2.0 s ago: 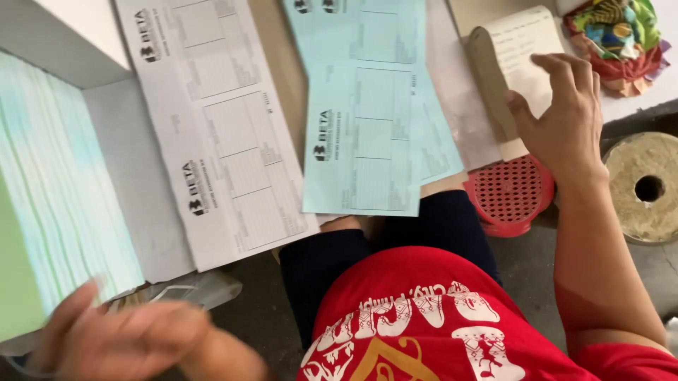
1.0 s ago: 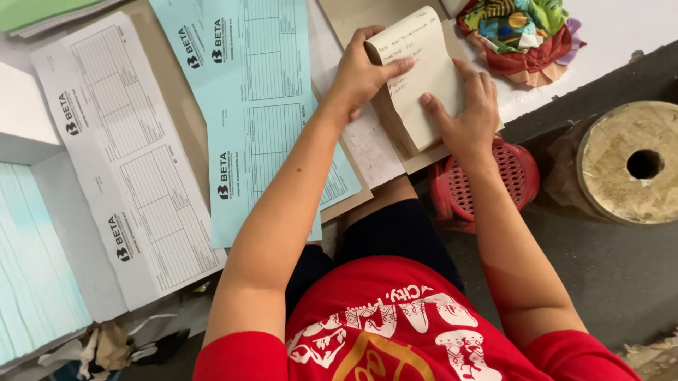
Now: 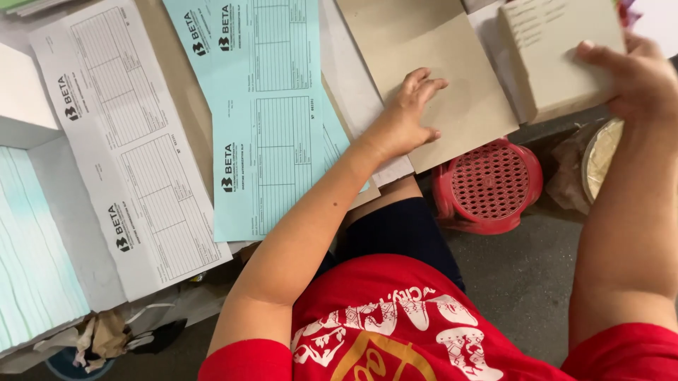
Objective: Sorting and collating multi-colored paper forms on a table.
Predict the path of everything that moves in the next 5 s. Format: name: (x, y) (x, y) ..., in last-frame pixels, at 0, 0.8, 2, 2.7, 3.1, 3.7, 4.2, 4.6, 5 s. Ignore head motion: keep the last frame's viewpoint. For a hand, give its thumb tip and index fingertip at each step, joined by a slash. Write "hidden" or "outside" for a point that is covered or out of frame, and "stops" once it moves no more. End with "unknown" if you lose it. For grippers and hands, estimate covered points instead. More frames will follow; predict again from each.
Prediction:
brown paper-wrapped package with handwriting: (561, 55) (522, 47) (399, 128) stops
blue BETA form sheet: (269, 97) (269, 97) (268, 126) (285, 102) (285, 102) (285, 102) (280, 46) (249, 190) (171, 129)
white BETA form sheet: (127, 143) (127, 143) (127, 143) (127, 143) (149, 166) (241, 130) (271, 113) (178, 137) (136, 186)
left hand: (440, 139)/(444, 76) (437, 166)/(451, 123) (53, 347)/(48, 328) (164, 321)/(148, 327) (93, 352)/(77, 354) (179, 319)/(164, 300) (164, 332)/(141, 318) (129, 345)/(98, 340) (127, 343)/(108, 340)
right hand: (580, 51)/(583, 42) (542, 49)/(595, 16) (293, 266)/(266, 248) (192, 277)/(195, 273) (195, 280)/(194, 270) (327, 265)/(316, 246) (346, 220)/(331, 211) (191, 265)/(159, 263) (190, 307)/(184, 289)

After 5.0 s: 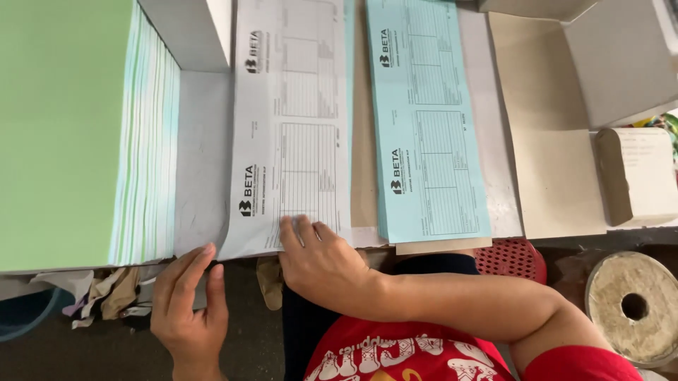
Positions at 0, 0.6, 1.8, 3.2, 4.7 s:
blue BETA form sheet: (351, 95) (427, 79) (495, 92) (483, 140) (474, 152)
white BETA form sheet: (291, 122) (331, 100) (433, 112) (428, 95) (411, 95)
white BETA form sheet: hidden hidden (365, 75) (362, 71) (341, 72)
white BETA form sheet: hidden (255, 141) (255, 141) (255, 141) (222, 205)
left hand: (220, 262)/(210, 249) (232, 259)/(227, 247) (275, 267)/(271, 245) (269, 270)/(270, 257) (277, 280)/(270, 248)
right hand: (301, 255)/(303, 234) (369, 127)/(371, 111) (470, 242)/(479, 241) (483, 209)/(478, 205) (467, 198)/(463, 193)

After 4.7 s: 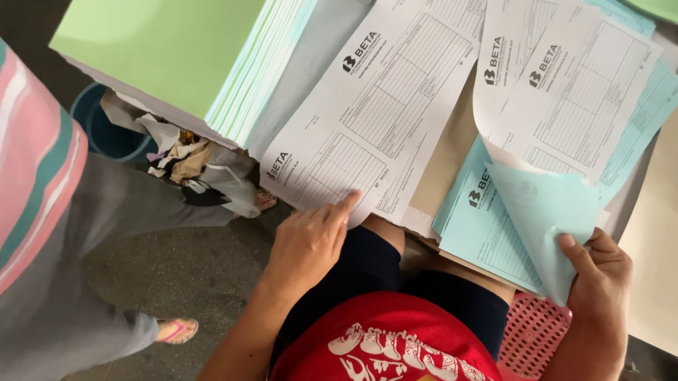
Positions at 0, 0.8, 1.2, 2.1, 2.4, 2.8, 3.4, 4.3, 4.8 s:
blue BETA form sheet: (593, 196) (594, 191) (596, 191) (597, 196) (595, 191) (595, 197) (590, 192) (634, 164) (670, 141)
white BETA form sheet: (572, 101) (578, 96) (579, 98) (576, 99) (579, 99) (577, 100) (574, 92) (589, 113) (600, 128)
white BETA form sheet: (509, 48) (512, 39) (510, 43) (514, 40) (517, 34) (518, 35) (509, 28) (520, 60) (527, 83)
left hand: (346, 222)/(356, 189) (306, 189)/(309, 156) (351, 221)/(357, 197) (395, 247)/(415, 247) (394, 244)/(411, 244) (270, 218)/(279, 208) (382, 235)/(404, 234) (386, 224)/(393, 238) (383, 221)/(396, 236)
right hand: (568, 236)/(565, 231) (568, 241)/(568, 230) (570, 236)/(569, 229) (576, 243)/(579, 232) (575, 245)/(580, 230) (572, 247)/(578, 235) (560, 244)/(566, 229) unknown

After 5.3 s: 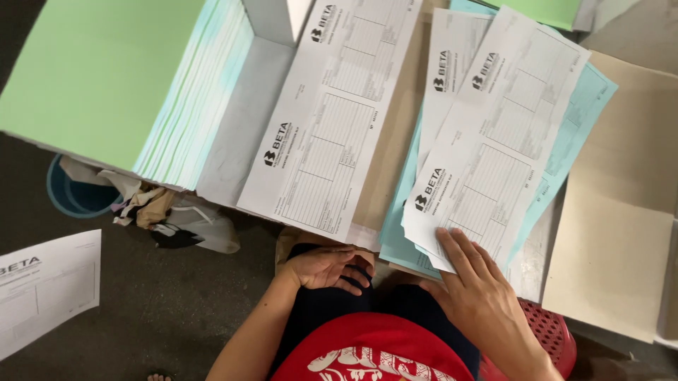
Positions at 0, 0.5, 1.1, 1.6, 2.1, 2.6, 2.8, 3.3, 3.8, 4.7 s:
white BETA form sheet: (44, 291) (44, 291) (44, 291) (44, 291) (44, 291) (44, 291) (44, 291) (44, 291) (44, 291) (60, 244)
left hand: (352, 250)/(367, 261) (360, 251)/(382, 252) (373, 257)/(395, 258) (368, 255)/(392, 256) (363, 254)/(387, 255) (359, 253)/(384, 254) (359, 252)/(383, 252) (356, 248)/(380, 249) (353, 248)/(376, 251) (188, 268)/(209, 250)
right hand: (423, 288)/(443, 270) (429, 296)/(449, 279) (419, 316)/(408, 289) (372, 328)/(358, 314) (390, 284)/(382, 275) (389, 285)/(389, 280) (385, 285)/(390, 281) (381, 283)/(384, 278) (382, 286)/(385, 282) (280, 346)/(280, 251)

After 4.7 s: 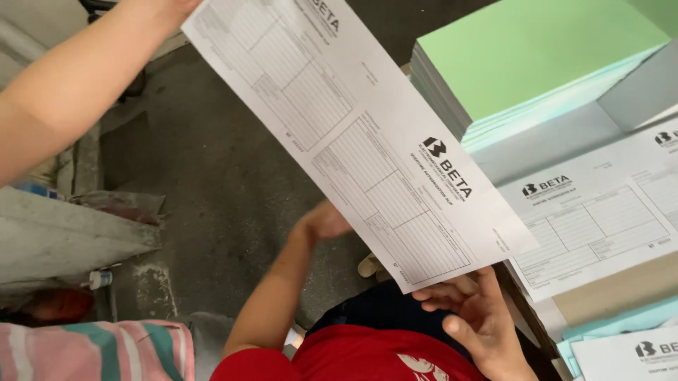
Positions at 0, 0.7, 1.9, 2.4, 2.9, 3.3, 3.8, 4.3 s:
white BETA form sheet: (350, 127) (362, 126) (368, 144) (387, 151) (414, 159) (571, 243) (673, 307) outside
left hand: (357, 202)/(369, 200) (310, 156)/(319, 153) (288, 155)/(303, 129) (284, 152)/(312, 126) (288, 148)/(317, 124) (414, 192)/(431, 172) (538, 218)/(534, 193) (552, 229)/(581, 187)
right hand: (449, 316)/(463, 246) (452, 274)/(468, 234) (461, 246)/(467, 237) (484, 258)/(488, 252) (525, 278)/(530, 272) outside outside outside

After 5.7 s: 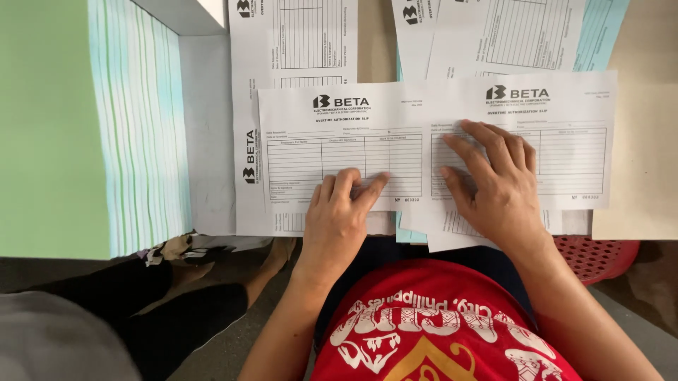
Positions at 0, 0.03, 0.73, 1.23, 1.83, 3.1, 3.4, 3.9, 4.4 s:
white BETA form sheet: (432, 144) (432, 144) (432, 144) (432, 144) (432, 144) (437, 153) (465, 127) (515, 131) (557, 134)
bunch of white BETA forms: (297, 53) (297, 53) (297, 53) (297, 53) (297, 53) (297, 53) (297, 53) (281, 117) (288, 110)
left hand: (355, 198)/(386, 170) (356, 202)/(387, 176) (364, 271)/(382, 258) (372, 249)/(375, 243) (362, 247)/(364, 240) (331, 260)/(323, 237) (331, 262)/(328, 231) (217, 208)/(240, 193) (204, 209)/(220, 195)
right hand: (445, 170)/(450, 139) (446, 170)/(451, 140) (459, 168)/(466, 144) (425, 159)/(390, 145) (420, 217)/(381, 204) (376, 106)/(382, 92) (497, 72)/(488, 53) unknown

